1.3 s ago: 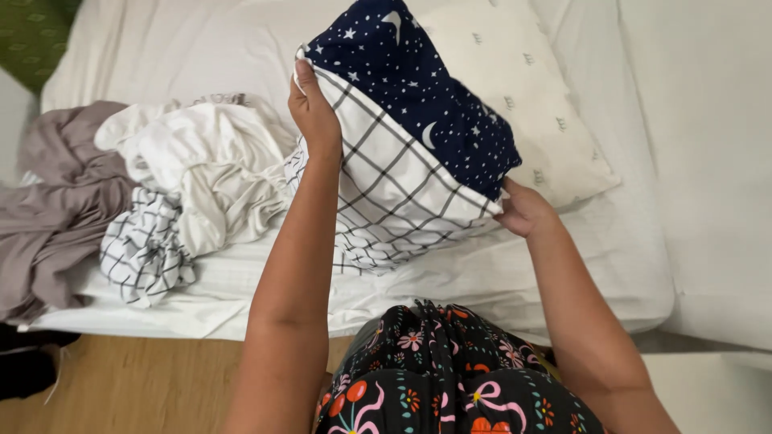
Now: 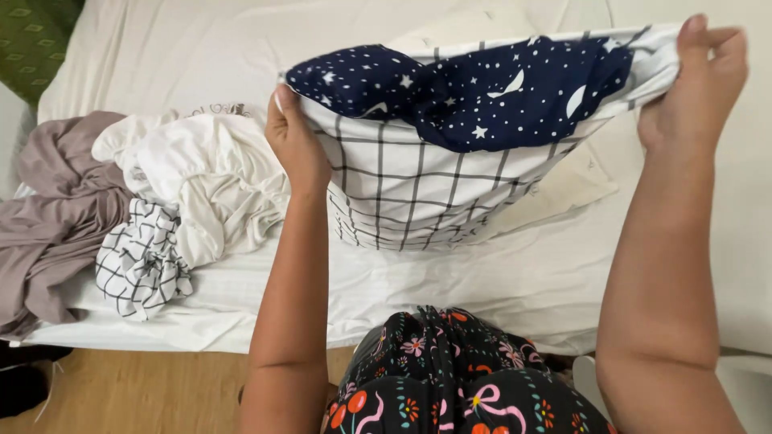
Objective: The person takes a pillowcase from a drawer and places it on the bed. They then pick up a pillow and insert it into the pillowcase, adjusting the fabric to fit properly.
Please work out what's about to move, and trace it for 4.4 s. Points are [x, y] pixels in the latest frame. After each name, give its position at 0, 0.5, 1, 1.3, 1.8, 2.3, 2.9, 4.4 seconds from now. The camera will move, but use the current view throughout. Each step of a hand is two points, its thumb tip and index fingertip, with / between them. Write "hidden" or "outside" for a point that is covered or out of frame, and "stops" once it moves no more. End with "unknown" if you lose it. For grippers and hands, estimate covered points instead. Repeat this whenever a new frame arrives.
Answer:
white grid-patterned pillowcase: [422, 187] [440, 212] [411, 218] [410, 215] [422, 214] [437, 194] [436, 207] [456, 184]
navy star-and-moon pillow: [464, 96] [472, 135] [473, 154] [491, 162] [470, 163] [493, 127] [483, 143] [527, 144]
left hand: [272, 94]/[302, 89] [376, 109]/[360, 94] [326, 110]/[332, 116] [364, 123]/[321, 91] [355, 144]/[346, 117] [371, 132]/[365, 83] [400, 173]/[382, 120] [453, 71]/[446, 67]
right hand: [699, 32]/[695, 40] [558, 119]/[585, 87] [421, 172]/[401, 148] [432, 167]/[419, 139] [500, 185]/[507, 183] [477, 186]/[469, 169] [498, 204]/[501, 187] [456, 145]/[470, 116]

